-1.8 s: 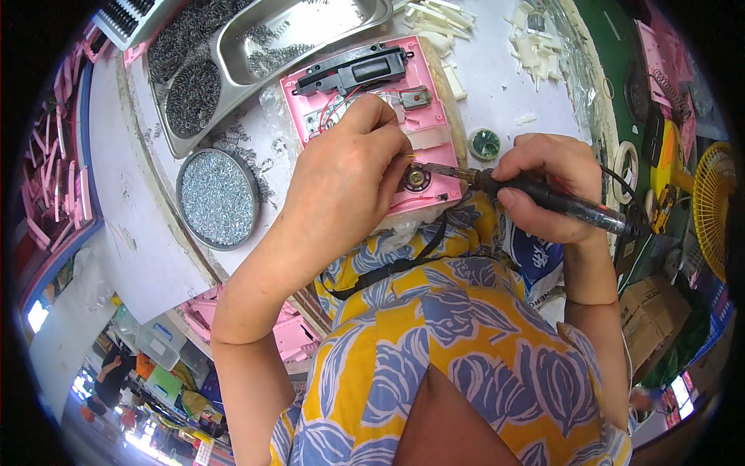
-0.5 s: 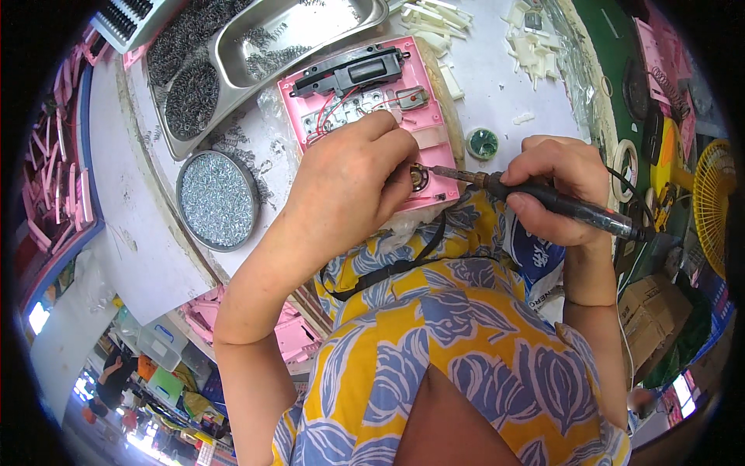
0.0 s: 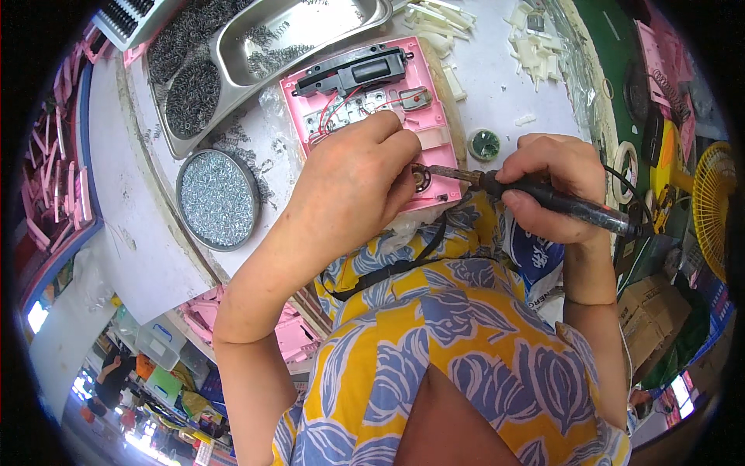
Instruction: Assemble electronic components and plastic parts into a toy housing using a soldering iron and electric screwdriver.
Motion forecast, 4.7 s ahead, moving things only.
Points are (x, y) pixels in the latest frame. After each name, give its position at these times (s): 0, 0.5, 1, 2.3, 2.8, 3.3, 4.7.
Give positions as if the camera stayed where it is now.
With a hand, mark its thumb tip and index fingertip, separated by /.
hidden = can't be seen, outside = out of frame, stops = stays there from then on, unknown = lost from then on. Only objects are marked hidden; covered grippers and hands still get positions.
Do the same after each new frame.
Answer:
black soldering iron: (538, 195) (673, 180) (690, 150) (695, 130) stops
left hand: (404, 171)/(410, 156) (394, 171)/(394, 163) (388, 175)/(393, 159) (358, 120)/(361, 103) (360, 120)/(366, 100) (376, 153)/(397, 110) (378, 200)/(398, 111)
right hand: (504, 197)/(505, 175) (686, 185)/(684, 175) (694, 147)/(694, 145) (416, 99)/(445, 96) (426, 108)/(431, 97) (451, 88)/(455, 91) unknown

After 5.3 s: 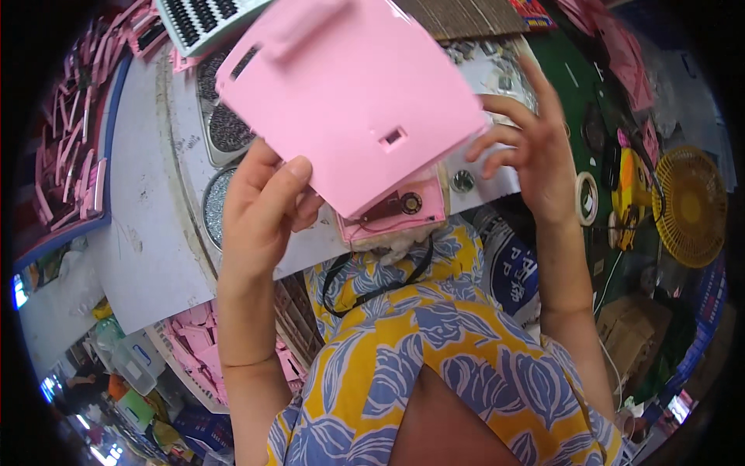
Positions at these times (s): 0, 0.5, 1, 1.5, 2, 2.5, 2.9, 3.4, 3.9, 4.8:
pink plastic back cover: (349, 99) (386, 158) (375, 169) stops
grey electric screwdriver: hidden hidden hidden hidden (414, 13) (386, 106) (483, 98) (546, 221) (540, 192) (532, 203)
left hand: (303, 164)/(310, 129) (356, 187)/(322, 133) (349, 217)/(326, 184) (247, 205)/(241, 210) (312, 203)/(304, 203) (341, 202)/(331, 198) (246, 200)/(241, 201) (286, 202)/(280, 204) (400, 219)/(395, 211) (423, 223)/(410, 218)
right hand: (516, 126)/(508, 69) (434, 195)/(430, 148) (423, 193)/(408, 153) outside (311, 69)/(275, 57) (288, 195)/(269, 124) (406, 133)/(389, 76) (470, 237)/(482, 202) (508, 235)/(513, 183) (503, 266)/(503, 195)

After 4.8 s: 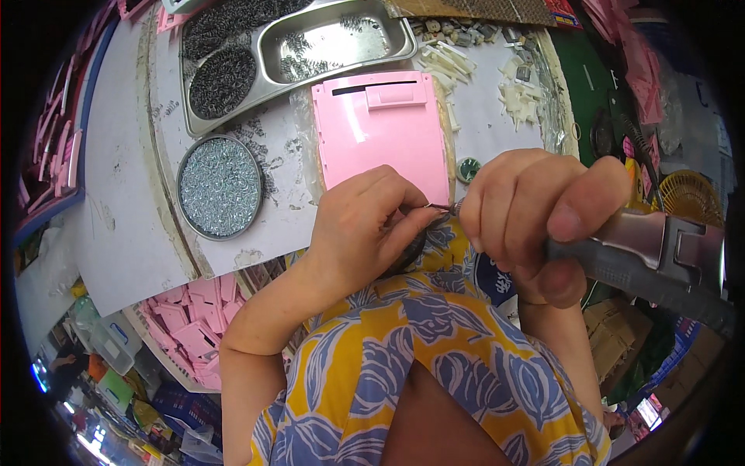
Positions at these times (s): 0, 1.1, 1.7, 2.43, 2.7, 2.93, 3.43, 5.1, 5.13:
grey electric screwdriver: (617, 250) (631, 250) (578, 149) (600, 55) (551, 33) (574, 9) (382, 39) (285, 29) (285, 29)
left hand: (429, 215)/(417, 208) (429, 214)/(435, 201) (411, 185)/(398, 184) (257, 133)/(256, 124) (235, 192)/(230, 189) (211, 173)/(209, 178) (342, 185)/(335, 174) (327, 161)/(319, 155) (326, 161)/(319, 156)
right hand: (558, 305)/(566, 220) (600, 300)/(601, 212) (446, 125)/(473, 102) (514, 38)/(514, 7) (446, 31)/(457, 12) (506, 6)/outside (365, 166)/(359, 44) (247, 92)/(258, 45) (248, 90)/(258, 46)

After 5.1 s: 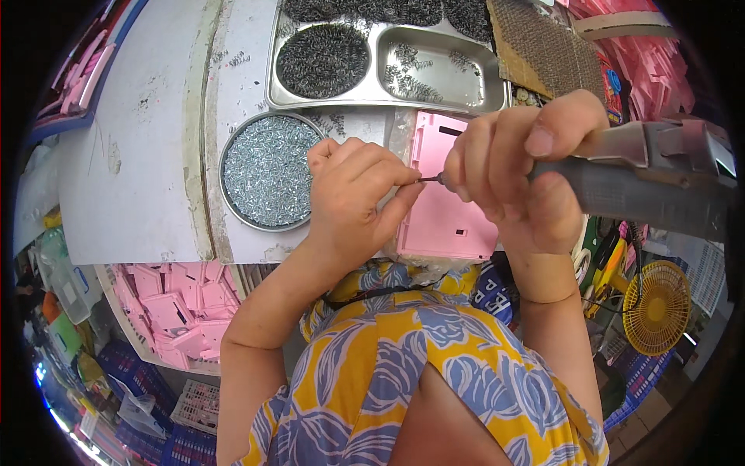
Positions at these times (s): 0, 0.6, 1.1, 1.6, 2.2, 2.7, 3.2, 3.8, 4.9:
pink toy housing with electronics: (448, 196) (448, 196) (448, 196) (448, 196) (448, 196) (479, 216) (143, 315) hidden hidden
pink plastic back cover: (445, 192) (445, 192) (445, 192) (445, 192) (445, 192) (483, 231) (141, 313) hidden hidden
grey electric screwdriver: (605, 184) (583, 158) (551, 165) (589, 292) (522, 327) (649, 282) (668, 253) (670, 118) hidden
pink toy housing with electronics: hidden hidden hidden hidden hidden hidden hidden (84, 79) (444, 188)
left hand: (412, 188)/(411, 183) (309, 175)/(301, 167) (315, 178)/(309, 177) (407, 226)/(409, 218) (341, 222)/(358, 191) (519, 203)/(526, 178) (144, 330)/(151, 323) (95, 78)/(95, 77) (417, 262)/(424, 256)
right hand: (558, 192)/(542, 132) (455, 155)/(473, 117) (406, 166)/(425, 143) (514, 308)/(523, 221) (403, 292)/(423, 286) (686, 327)/(694, 290) (671, 283)/(680, 231) (646, 165)/(681, 137) (487, 165)/(505, 176)

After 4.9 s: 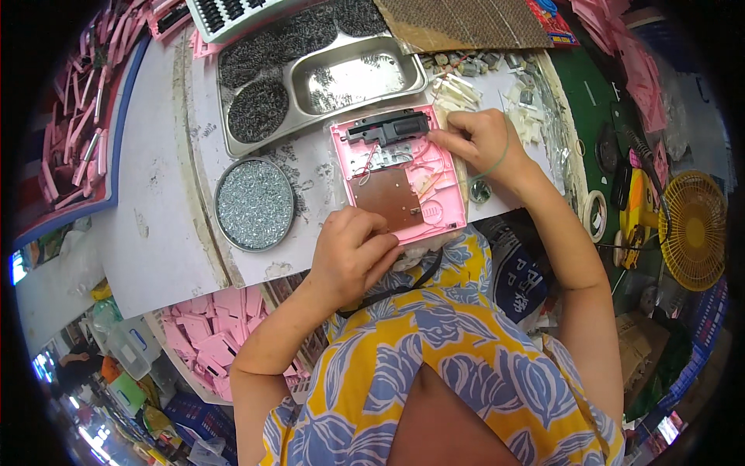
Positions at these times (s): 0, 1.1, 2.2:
left hand: (394, 250)/(392, 242) (448, 263)/(460, 246) (433, 229)/(446, 191)
right hand: (431, 138)/(461, 143) (561, 329)/(541, 321) (449, 225)/(461, 217)

